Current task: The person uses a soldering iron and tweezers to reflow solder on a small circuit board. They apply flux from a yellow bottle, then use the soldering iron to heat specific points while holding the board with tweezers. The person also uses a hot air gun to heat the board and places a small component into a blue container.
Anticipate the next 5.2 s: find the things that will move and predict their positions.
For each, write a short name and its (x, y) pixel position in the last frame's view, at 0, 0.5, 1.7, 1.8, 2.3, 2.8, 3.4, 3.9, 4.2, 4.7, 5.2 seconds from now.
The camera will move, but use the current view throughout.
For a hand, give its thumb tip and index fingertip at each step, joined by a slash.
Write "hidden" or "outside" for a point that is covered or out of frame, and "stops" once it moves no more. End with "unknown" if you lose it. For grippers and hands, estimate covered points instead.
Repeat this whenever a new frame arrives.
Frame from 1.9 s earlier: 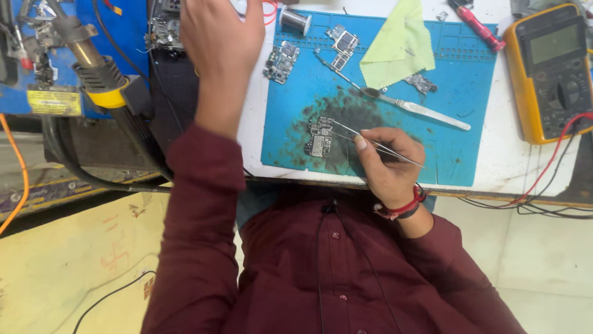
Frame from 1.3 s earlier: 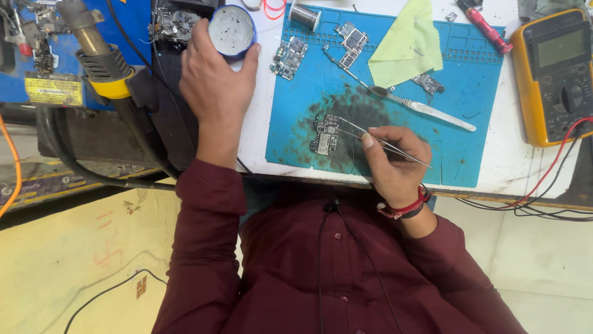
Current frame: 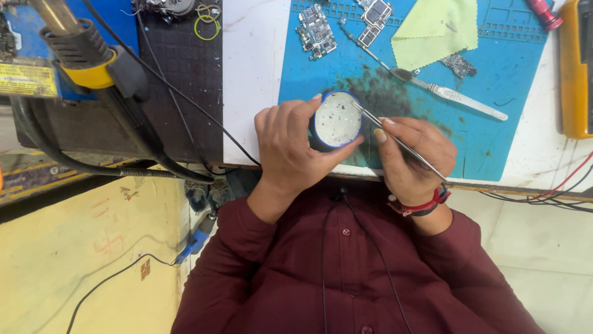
round blue container with white inside: (337, 121) (336, 122) (268, 79) stops
metal tweezers: (400, 142) (401, 142) (421, 142) (420, 142) (424, 146) (425, 150) (424, 148) (414, 140) (412, 141) stops
left hand: (357, 138)/(317, 100) (358, 140)/(318, 102) (343, 146)/(339, 138) (342, 146)/(338, 137) (337, 146)/(336, 136) (335, 149)/(335, 138) (334, 145)/(338, 137) stops
right hand: (380, 130)/(387, 121) (380, 132)/(387, 122) (394, 131)/(401, 128) (394, 132)/(401, 130) (398, 134)/(404, 135) (397, 137)/(403, 140) (397, 136)/(402, 137) (385, 130)/(390, 125) (382, 131)/(388, 128) stops

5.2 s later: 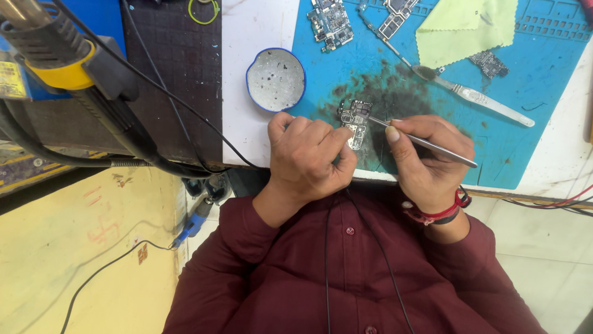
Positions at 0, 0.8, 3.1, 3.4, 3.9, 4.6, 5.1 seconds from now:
metal tweezers: (423, 142) (422, 141) (213, 291) (281, 121) (287, 114) (287, 118) (296, 115)
black soldering iron: hidden hidden hidden (496, 58) (432, 129) (434, 151) (440, 149)
left hand: (343, 140)/(348, 133) (344, 139)/(349, 133) (259, 258)/(240, 248) (315, 119)/(309, 108) (320, 112)/(308, 103) (319, 115)/(311, 109) (328, 112)/(321, 107)

